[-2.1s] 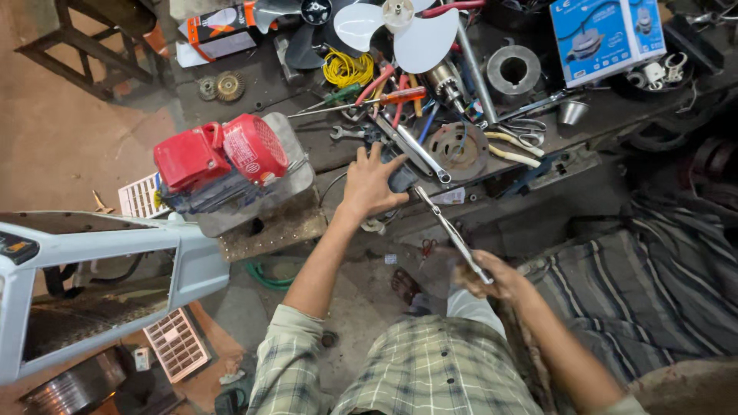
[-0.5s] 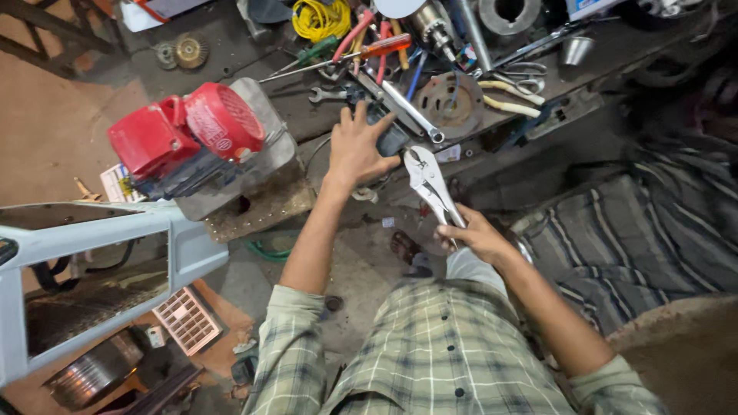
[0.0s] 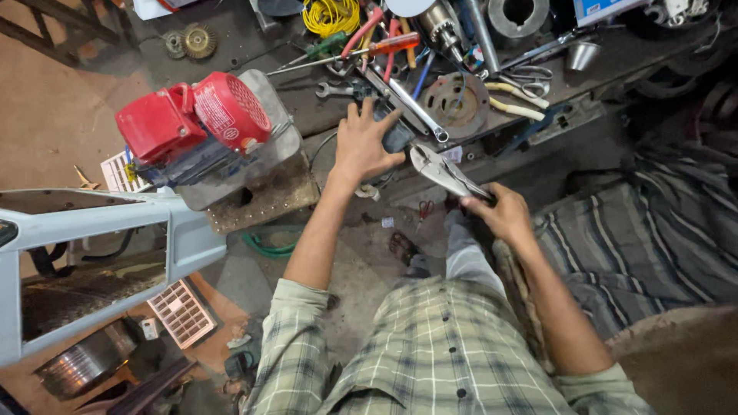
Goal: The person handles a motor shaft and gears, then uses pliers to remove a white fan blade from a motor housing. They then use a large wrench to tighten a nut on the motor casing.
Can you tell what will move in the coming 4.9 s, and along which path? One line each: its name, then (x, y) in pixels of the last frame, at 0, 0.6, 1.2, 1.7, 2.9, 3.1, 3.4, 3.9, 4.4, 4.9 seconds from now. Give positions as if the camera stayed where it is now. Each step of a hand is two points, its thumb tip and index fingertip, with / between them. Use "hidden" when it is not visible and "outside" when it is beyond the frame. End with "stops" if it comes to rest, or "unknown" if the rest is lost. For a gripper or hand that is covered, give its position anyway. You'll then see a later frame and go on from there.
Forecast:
silver locking pliers: (450, 176) (454, 187) (448, 176) (480, 201) (480, 183) (499, 180) (506, 176) (553, 172) (581, 201) (442, 204)
left hand: (398, 159)/(399, 112) (400, 157)/(401, 111) (400, 155)/(402, 105) (445, 176)/(448, 160) (447, 150)/(452, 144) (465, 144)/(471, 138) (470, 138)/(477, 132) (344, 92)/(341, 91) (294, 75)/(293, 78) (386, 181)/(386, 174)
right hand: (462, 200)/(482, 194) (499, 185)/(461, 215) (469, 206)/(482, 190) (481, 235)/(485, 248) (498, 231)/(510, 238) (508, 231)/(522, 240) (517, 228)/(527, 237) (545, 240)/(552, 246) (548, 221)/(538, 207) (447, 230)/(436, 208)

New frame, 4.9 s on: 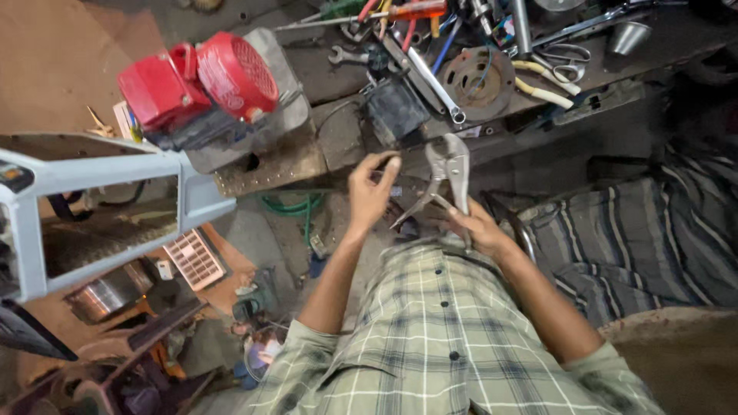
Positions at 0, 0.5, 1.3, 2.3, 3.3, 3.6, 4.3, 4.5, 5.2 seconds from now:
silver locking pliers: (451, 184) (422, 187) (420, 191) (428, 176) (428, 169) stops
left hand: (395, 160)/(395, 151) (397, 152)/(404, 148) (395, 149)/(398, 144) (397, 127)/(405, 131) (398, 126)/(403, 125) (397, 126)/(402, 124) (397, 147)/(396, 134) (405, 146)/(398, 131) (464, 227)/(452, 226)
right hand: (452, 212)/(444, 187) (420, 213)/(392, 200) (418, 204)/(396, 207) (427, 195)/(412, 206) (425, 182)/(413, 188) (421, 190)/(411, 192) (413, 185)/(412, 191) stops

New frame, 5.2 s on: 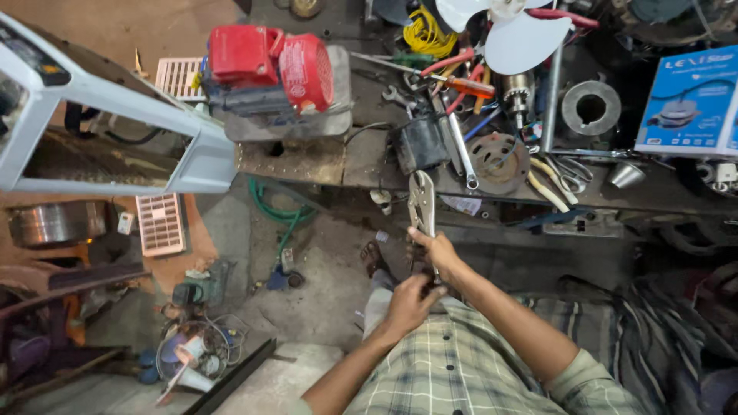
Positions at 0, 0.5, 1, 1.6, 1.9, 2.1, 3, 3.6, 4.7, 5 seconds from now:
silver locking pliers: (424, 217) (425, 215) (423, 214) (421, 210) (415, 215) (423, 213) (444, 234) (454, 236) (455, 229) (445, 215)
small black motor with cable: (421, 144) (421, 144) (421, 144) (421, 144) (421, 144) (421, 144) (435, 159) (435, 162) (420, 150) (420, 149)
left hand: (440, 285)/(429, 282) (442, 281)/(442, 284) (411, 262)/(414, 257) (440, 230)/(404, 229) (430, 233)/(421, 237) (416, 224)/(405, 212) (427, 188)/(408, 131) (427, 199)/(423, 128) (415, 183)/(422, 109) (416, 182)/(421, 111)
right hand: (409, 228)/(409, 237) (413, 225)/(407, 236) (407, 225)/(406, 232) (400, 221)/(406, 236) (398, 225)/(413, 241) (411, 226)/(416, 242) (440, 254)/(444, 262) (459, 268)/(465, 254) (471, 257)/(435, 248) (443, 259)/(447, 236)

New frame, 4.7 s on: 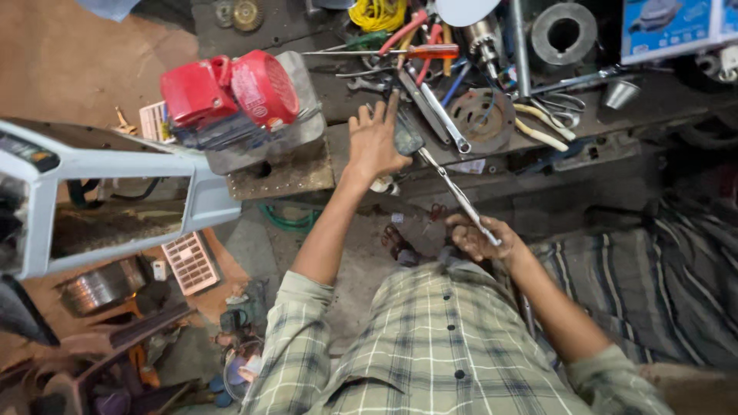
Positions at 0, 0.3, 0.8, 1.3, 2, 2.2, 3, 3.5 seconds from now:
silver locking pliers: (459, 196) (448, 184) (459, 183) (467, 186) (464, 190) (458, 190) (470, 165) (463, 183)
small black motor with cable: (398, 131) (400, 130) (402, 126) (403, 129) (407, 127) (408, 126) (415, 120) (418, 124)
left hand: (407, 162)/(392, 88) (408, 160)/(391, 89) (424, 157)/(391, 92) (414, 162)/(393, 99) (414, 157)/(400, 92) (417, 156)/(400, 91) (420, 89)/(406, 82) (424, 92)/(415, 86)
right hand: (482, 220)/(445, 220) (457, 228)/(454, 204) (478, 215)/(455, 215) (486, 224)/(486, 202) (476, 184)/(444, 197) (452, 201)/(450, 201) (475, 195)/(488, 186) (469, 212)/(467, 208)

